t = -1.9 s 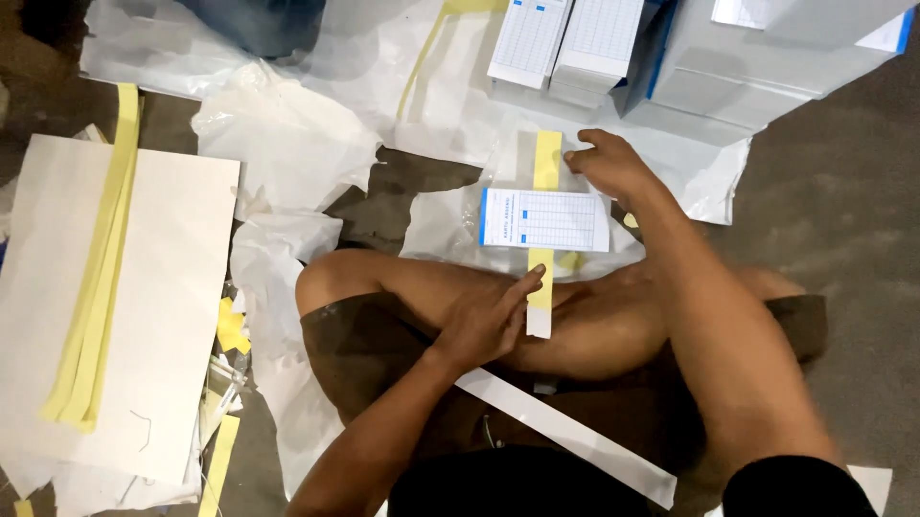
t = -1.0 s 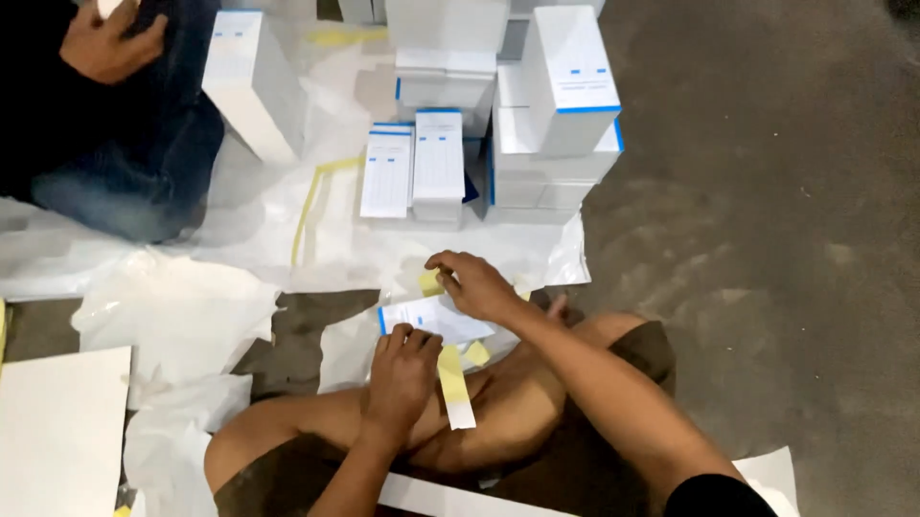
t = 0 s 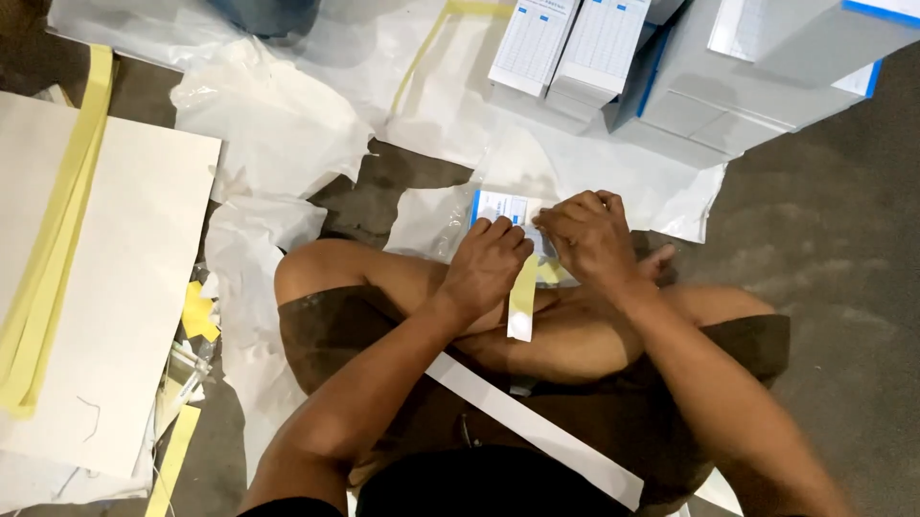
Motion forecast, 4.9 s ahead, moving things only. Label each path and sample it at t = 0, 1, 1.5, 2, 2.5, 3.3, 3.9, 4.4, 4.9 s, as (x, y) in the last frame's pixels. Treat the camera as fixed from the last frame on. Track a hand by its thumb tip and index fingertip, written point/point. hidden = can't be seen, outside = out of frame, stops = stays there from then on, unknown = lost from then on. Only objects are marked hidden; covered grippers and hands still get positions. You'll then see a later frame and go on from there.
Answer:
stack of white cards with blue edge: (529, 223) (535, 228) (534, 228) (533, 229) (534, 227) (533, 231) (537, 231) (540, 233) (545, 233)
yellow and white paper strip: (528, 263) (525, 268) (529, 255) (532, 249) (537, 237) (539, 230) (540, 229) (544, 228) (547, 227)
left hand: (515, 260)/(520, 252) (517, 252)/(522, 238) (513, 251)/(518, 244) (525, 258)/(525, 234) (529, 249)/(522, 243) (529, 243)/(520, 240) (534, 247)/(530, 240) (535, 248)/(531, 242) (536, 241)/(545, 215)
right hand: (547, 230)/(540, 220) (547, 304)/(534, 288) (554, 274)/(542, 256) (543, 251)/(541, 242) (542, 248)/(553, 241) (539, 237)/(553, 232) (539, 236)/(553, 229) (544, 213)/(562, 205) (550, 216)/(545, 202)

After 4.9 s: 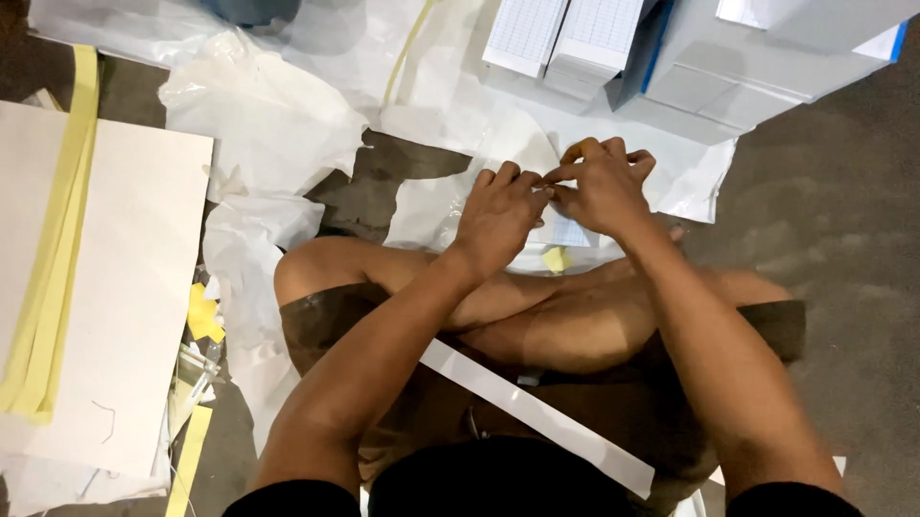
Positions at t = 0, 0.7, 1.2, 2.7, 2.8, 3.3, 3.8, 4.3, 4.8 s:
yellow and white paper strip: (549, 210) (544, 211) (533, 219) stops
yellow and white paper strip: (539, 414) (539, 414) (539, 414) (539, 414) (539, 414) (521, 416) (476, 377) (519, 331) (507, 314)
left hand: (538, 224)/(547, 198) (461, 190)/(473, 227) (477, 248)/(470, 219) (464, 239)/(462, 237) (463, 242)/(459, 237) (422, 219)/(416, 197) (423, 259)/(429, 240) (446, 284)/(448, 263) (456, 253)/(458, 252)
right hand: (552, 198)/(547, 184) (615, 196)/(593, 207) (618, 220)/(601, 209) (584, 263)/(579, 252) (583, 266)/(588, 259) (492, 401)/(497, 377) (487, 408)/(484, 378) (527, 346)/(528, 331) (519, 346)/(516, 335)

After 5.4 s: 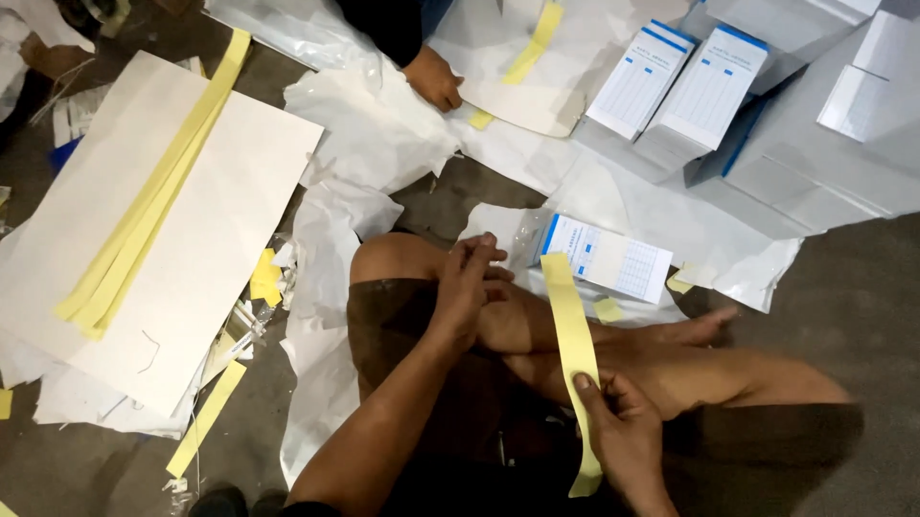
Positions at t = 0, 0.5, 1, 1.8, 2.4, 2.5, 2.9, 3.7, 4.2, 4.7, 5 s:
yellow and white paper strip: (581, 373) (550, 347) (566, 285) (589, 314) (601, 295) (605, 293) (608, 290) (612, 300) stops
left hand: (492, 244)/(496, 245) (504, 252)/(506, 253) (489, 208)/(490, 221) (582, 280)/(586, 260) (579, 308)/(592, 289) (581, 306)/(596, 284) (610, 296)/(627, 246) (587, 151)/(586, 158) (602, 130)/(599, 141) (551, 168)/(551, 174) (570, 171)/(575, 171)
right hand: (579, 382)/(572, 380) (585, 394)/(580, 391) (639, 340)/(639, 338) (578, 392)/(576, 383) (585, 408)/(604, 373) (592, 403)/(612, 368) (619, 349)/(635, 315) (743, 248)/(745, 235) (732, 253)/(732, 243) (737, 259)/(738, 248) (749, 255)/(750, 245)

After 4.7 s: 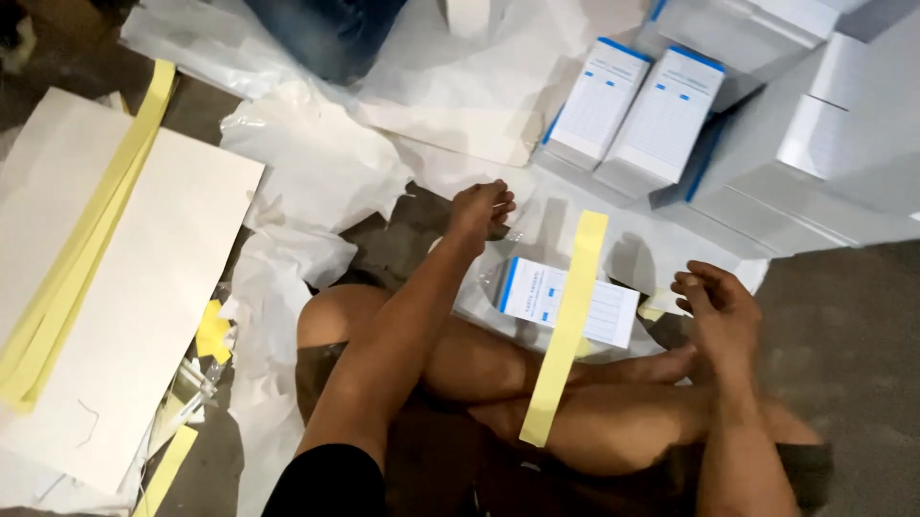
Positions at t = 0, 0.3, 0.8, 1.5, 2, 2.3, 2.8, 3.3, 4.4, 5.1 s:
stack of white cards with blue edge: (595, 102) (595, 102) (588, 103) (586, 108) (588, 109) (600, 100) (596, 96) (628, 171) (575, 340) (577, 306)
left hand: (502, 183)/(503, 188) (521, 187)/(527, 185) (579, 140)/(570, 158) (570, 144)/(561, 160) (568, 145)/(559, 164) (578, 132)/(568, 155) (569, 120)/(565, 136) (599, 241)/(586, 231) (534, 327)/(524, 242) (522, 309)/(502, 247)
right hand: (690, 279)/(691, 266) (701, 275)/(702, 262) (697, 273)/(698, 263) (681, 275)/(678, 263) (680, 275)/(677, 263) (680, 275)/(677, 262) (679, 275)/(679, 261) (672, 254)/(658, 218) (614, 351)/(608, 261) (609, 340)/(659, 268)

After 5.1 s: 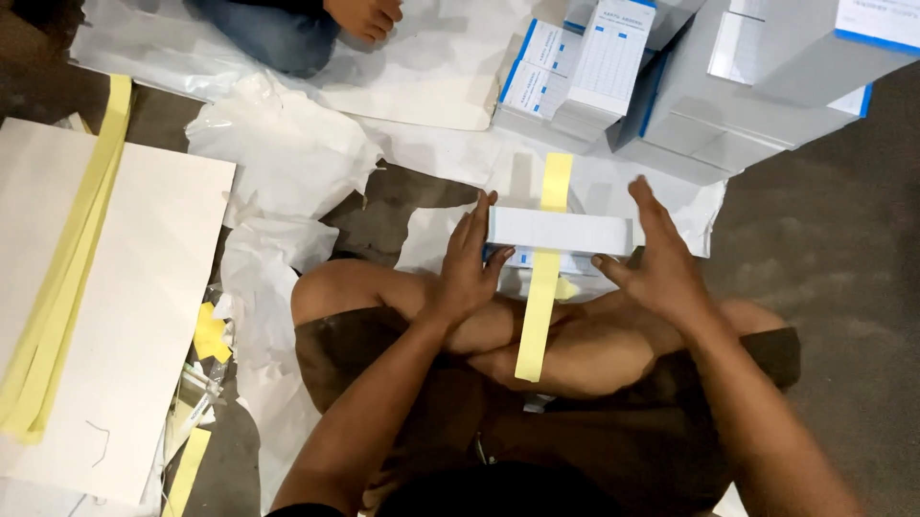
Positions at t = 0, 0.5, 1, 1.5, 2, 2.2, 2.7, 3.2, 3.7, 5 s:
stack of white cards with blue edge: (559, 231) (560, 233) (577, 225) (557, 225) (556, 225) (558, 227) (557, 232) (557, 232) (584, 244) (577, 245)
left hand: (509, 250)/(481, 190) (507, 248)/(479, 193) (519, 225)/(507, 199) (514, 225)/(502, 219) (512, 228)/(496, 214) (509, 226)/(495, 217) (493, 269)/(487, 238) (489, 261)/(485, 245) (624, 196)/(604, 193) (584, 147)/(526, 183)
right hand: (595, 263)/(630, 185) (605, 260)/(635, 209) (635, 234)/(633, 218) (612, 230)/(613, 232) (612, 230)/(613, 232) (615, 232)/(611, 235) (599, 283)/(609, 262) (596, 277)/(607, 275) (611, 291)/(636, 257) (515, 318)/(517, 289)

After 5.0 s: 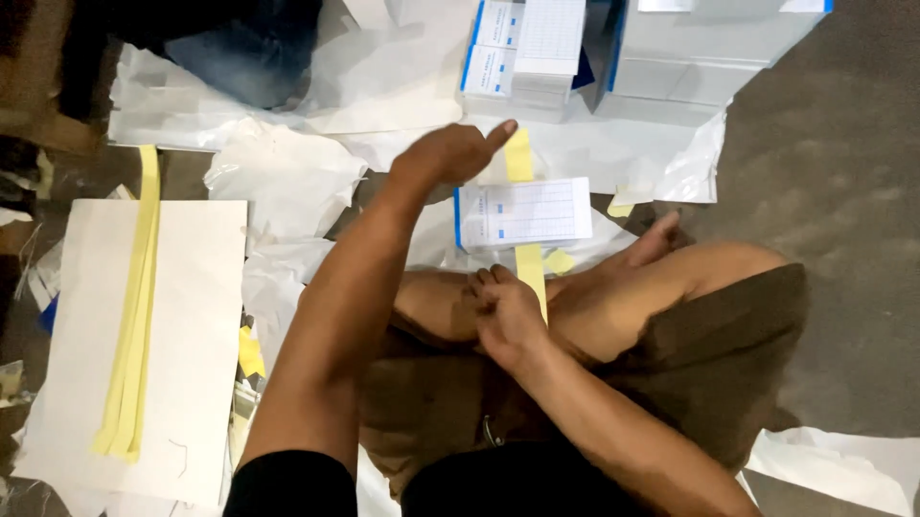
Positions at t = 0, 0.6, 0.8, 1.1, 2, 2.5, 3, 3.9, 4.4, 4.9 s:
left hand: (509, 114)/(474, 162) (508, 141)/(480, 185) (458, 130)/(462, 154) (429, 246)/(430, 219) (451, 259)/(445, 248) (459, 299)/(449, 277) (447, 255)/(434, 229) (516, 296)/(518, 293) (528, 303)/(533, 312) (532, 296)/(542, 310)
right hand: (480, 296)/(482, 267) (457, 266)/(462, 242) (471, 298)/(461, 273) (590, 246)/(600, 201) (576, 265)/(586, 243) (534, 309)/(524, 287) (587, 266)/(601, 224) (519, 324)/(520, 319) (521, 312)/(517, 321) (537, 318)/(527, 324)

